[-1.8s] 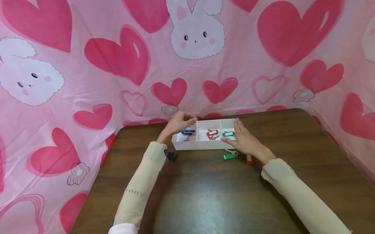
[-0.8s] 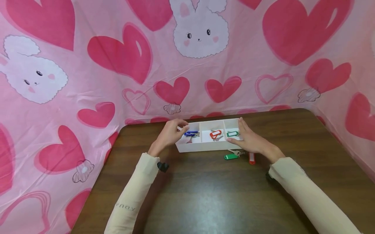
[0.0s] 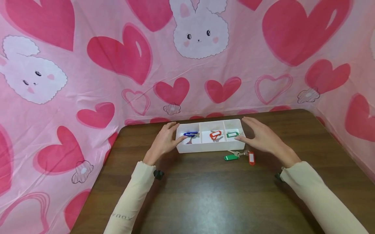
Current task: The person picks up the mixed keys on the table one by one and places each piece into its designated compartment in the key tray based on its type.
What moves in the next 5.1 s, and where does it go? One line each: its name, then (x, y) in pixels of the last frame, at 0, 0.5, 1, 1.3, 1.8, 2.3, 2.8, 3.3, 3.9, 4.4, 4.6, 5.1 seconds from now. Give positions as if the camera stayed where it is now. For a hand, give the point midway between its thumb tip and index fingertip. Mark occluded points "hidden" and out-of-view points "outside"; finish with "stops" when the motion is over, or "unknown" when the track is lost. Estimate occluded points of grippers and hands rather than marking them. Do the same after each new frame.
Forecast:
right hand: (241, 130) (247, 136) (249, 142) (252, 147) (254, 152) (253, 156) (252, 158) (251, 157) (249, 157) (252, 156) (252, 154) (253, 150)

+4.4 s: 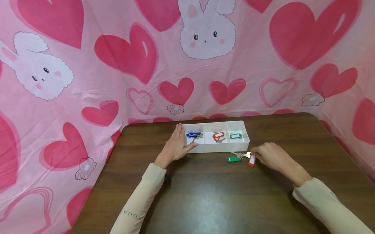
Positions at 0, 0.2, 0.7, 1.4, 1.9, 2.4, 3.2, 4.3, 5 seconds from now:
key with red tag: (252, 159) (254, 160) (254, 155) (255, 147) (254, 142) (248, 135) (237, 129) (226, 123) (219, 124)
right hand: (255, 158) (255, 156) (256, 151) (257, 144) (255, 137) (249, 131) (241, 122) (228, 117) (220, 119)

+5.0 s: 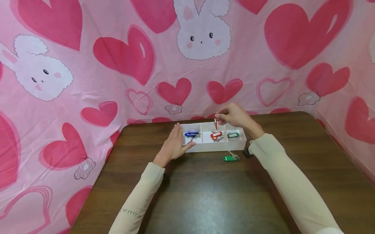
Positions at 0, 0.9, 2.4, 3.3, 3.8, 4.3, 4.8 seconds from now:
key with red tag: (216, 124) (213, 126) (207, 135) stops
right hand: (216, 118) (213, 120) (212, 120) (222, 125) (229, 130) (234, 137) (240, 141)

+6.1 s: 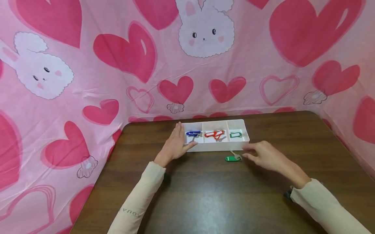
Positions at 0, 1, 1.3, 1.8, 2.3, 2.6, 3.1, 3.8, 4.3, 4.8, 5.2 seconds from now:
key with green tag: (233, 158) (233, 158) (233, 158) (233, 158) (232, 158) (232, 157) (233, 159) (236, 156) (239, 157) (243, 152) (241, 145)
right hand: (245, 155) (240, 161) (240, 162) (239, 163) (239, 162) (240, 162) (241, 162) (246, 156) (244, 153) (244, 148) (244, 144)

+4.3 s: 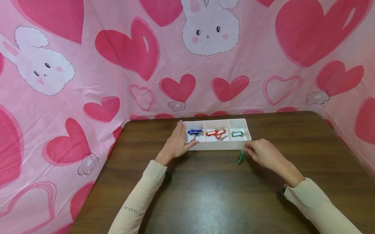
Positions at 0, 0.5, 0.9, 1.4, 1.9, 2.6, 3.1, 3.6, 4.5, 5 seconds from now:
key with green tag: (241, 157) (245, 151) (244, 144) (243, 140) (243, 133) (241, 125) (241, 122) (238, 120) stops
right hand: (246, 152) (246, 148) (247, 144) (247, 137) (248, 129) (247, 119) (245, 116) (243, 114) (239, 114) (239, 115)

